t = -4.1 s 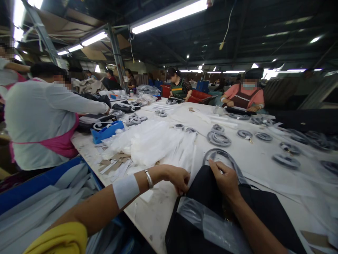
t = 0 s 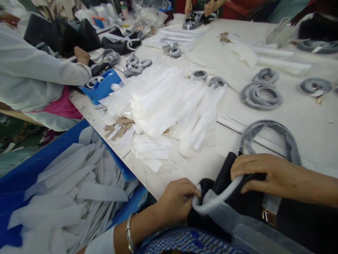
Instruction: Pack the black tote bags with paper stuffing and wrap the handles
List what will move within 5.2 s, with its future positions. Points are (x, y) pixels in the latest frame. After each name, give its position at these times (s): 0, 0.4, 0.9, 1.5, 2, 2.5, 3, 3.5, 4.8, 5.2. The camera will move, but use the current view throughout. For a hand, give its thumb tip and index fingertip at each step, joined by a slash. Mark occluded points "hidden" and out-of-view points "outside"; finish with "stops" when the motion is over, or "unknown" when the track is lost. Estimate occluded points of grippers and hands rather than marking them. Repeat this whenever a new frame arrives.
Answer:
black tote bag: (269, 215) (282, 230) outside (263, 249) (263, 241) (241, 188) (250, 199) (252, 199) (257, 172) (262, 155)
white foam strip: (218, 199) (208, 197) hidden hidden hidden hidden hidden hidden hidden hidden
left hand: (190, 198)/(203, 199) (203, 215)/(200, 196) (255, 221)/(269, 200) (237, 205)/(235, 181) (275, 164)/(264, 157) (252, 136)/(250, 134) (262, 135)/(260, 135) (304, 122)/(289, 123) (317, 122)/(291, 128) (303, 112)/(290, 123)
right hand: (241, 190)/(232, 182) (228, 177)/(221, 149) outside/(314, 238) outside outside (287, 152)/(280, 147) (329, 148)/(323, 138) (325, 148)/(315, 139) (320, 138)/(308, 131) (309, 122)/(294, 126)

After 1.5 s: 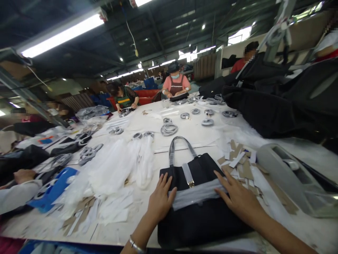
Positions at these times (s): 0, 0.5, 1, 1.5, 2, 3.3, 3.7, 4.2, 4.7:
black tote bag: (198, 201) (193, 196) (188, 181) (188, 182) (185, 180) (184, 165) (179, 155) (181, 156) (185, 167)
left hand: (175, 189)/(172, 177) (171, 156)/(171, 156) (171, 150)/(172, 149) (172, 146)/(173, 147) (170, 136)/(171, 137) (177, 132)/(179, 137) (170, 132)/(176, 136) (175, 138)/(175, 140) (170, 135)/(171, 133)
right hand: (217, 186)/(216, 172) (194, 151)/(192, 150) (186, 147)/(185, 146) (186, 138)/(186, 135) (188, 138)/(187, 136) (185, 135)/(186, 134) (179, 132)/(181, 135) (181, 137)/(183, 137) (179, 139)/(180, 142)

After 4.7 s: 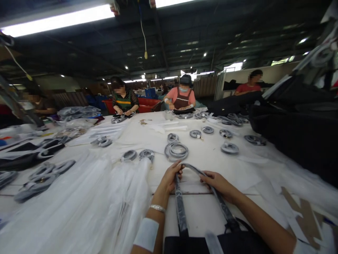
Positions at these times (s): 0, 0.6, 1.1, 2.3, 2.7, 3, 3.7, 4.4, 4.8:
black tote bag: (214, 243) (229, 231) (229, 234) outside outside outside outside outside outside
coiled plastic-wrapped strap: (230, 148) (230, 148) (214, 146) (228, 211) (231, 219) (220, 249) (230, 226) (236, 223) (227, 225)
left hand: (182, 164)/(181, 160) (182, 163)/(184, 168) (182, 162)/(185, 166) (240, 220)/(227, 189) (239, 214)/(227, 187) (229, 189)/(226, 169) (234, 226)/(236, 206) (232, 246)/(228, 212) (233, 247)/(220, 218)
right hand: (198, 175)/(197, 179) (213, 154)/(211, 153) (215, 149)/(214, 151) (236, 233)/(216, 209) (233, 236)/(220, 228) (228, 247)/(215, 243) outside/(227, 226) (251, 249)/(228, 229) outside/(225, 234)

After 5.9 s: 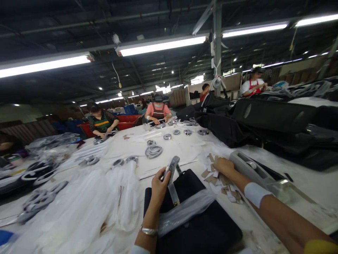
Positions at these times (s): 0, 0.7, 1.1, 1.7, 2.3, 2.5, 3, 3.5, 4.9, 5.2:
black tote bag: (190, 215) (182, 222) (182, 223) (189, 219) (182, 213) (179, 213) (177, 213) (178, 212) (181, 209) (181, 209)
brown and white cardboard strip: hidden (212, 154) (204, 153) (191, 172) (161, 168) (161, 167) (162, 170) (163, 176) (171, 170) (171, 170)
left hand: (170, 172)/(168, 168) (170, 173)/(167, 168) (169, 173)/(166, 168) (166, 170)/(166, 167) (163, 171)/(164, 166) (164, 172)/(165, 168) (167, 174)/(159, 164) (166, 175)/(166, 172) (175, 178)/(171, 166) (171, 176)/(170, 166)

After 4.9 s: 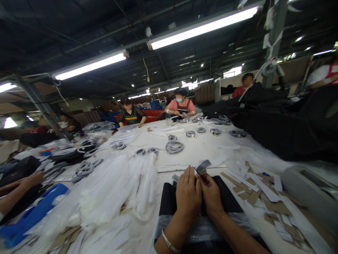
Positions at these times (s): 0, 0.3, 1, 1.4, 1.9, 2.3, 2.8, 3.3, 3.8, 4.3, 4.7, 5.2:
black tote bag: (203, 222) (203, 222) (215, 238) (207, 227) (207, 226) (207, 227) (205, 231) (205, 234) (199, 230) (193, 208) stops
coiled plastic-wrapped strap: (200, 170) (199, 169) (189, 171) (189, 171) (190, 172) (189, 172) (189, 172) (189, 172) (188, 173) (192, 175) stops
brown and white cardboard strip: (194, 172) (194, 172) (188, 172) (189, 173) (189, 173) (189, 173) (189, 174) (189, 174) (187, 174) (190, 176) stops
piece of clear tape: hidden hidden hidden hidden hidden outside outside (197, 181) (188, 172) (190, 176) hidden hidden
left hand: (198, 182)/(195, 167) (193, 178)/(193, 167) (189, 176)/(182, 167) (191, 176)/(183, 167) (191, 177)/(184, 168) (191, 177)/(184, 168) (190, 177)/(184, 168) (189, 177)/(184, 168) (188, 179)/(184, 169) (190, 182)/(187, 170) stops
right hand: (197, 175)/(196, 175) (196, 174)/(194, 172) (211, 180)/(208, 174) outside outside outside outside (201, 182)/(200, 185) (187, 175)/(191, 182) (191, 179)/(194, 186) (192, 181)/(190, 178) (193, 180)/(192, 175)

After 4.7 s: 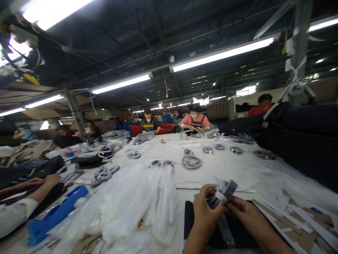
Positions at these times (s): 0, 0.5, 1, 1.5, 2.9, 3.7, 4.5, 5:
black tote bag: (227, 236) (228, 235) (227, 234) (231, 242) outside (221, 242) (222, 253) (220, 249)
coiled plastic-wrapped strap: (222, 195) (222, 194) (222, 193) (224, 193) (202, 180) (211, 179) stops
left hand: (222, 203)/(217, 189) (223, 204)/(216, 188) (222, 202)/(216, 187) (224, 204)/(217, 188) (197, 182)/(193, 174) (203, 174)/(202, 175) (200, 178)/(200, 180) (204, 182)/(204, 184)
right hand: (223, 203)/(219, 199) (223, 202)/(220, 196) (226, 197)/(218, 190) (226, 197)/(221, 193) (246, 194)/(236, 190) (242, 194)/(231, 194) (238, 194)/(229, 196) (237, 194)/(228, 196)

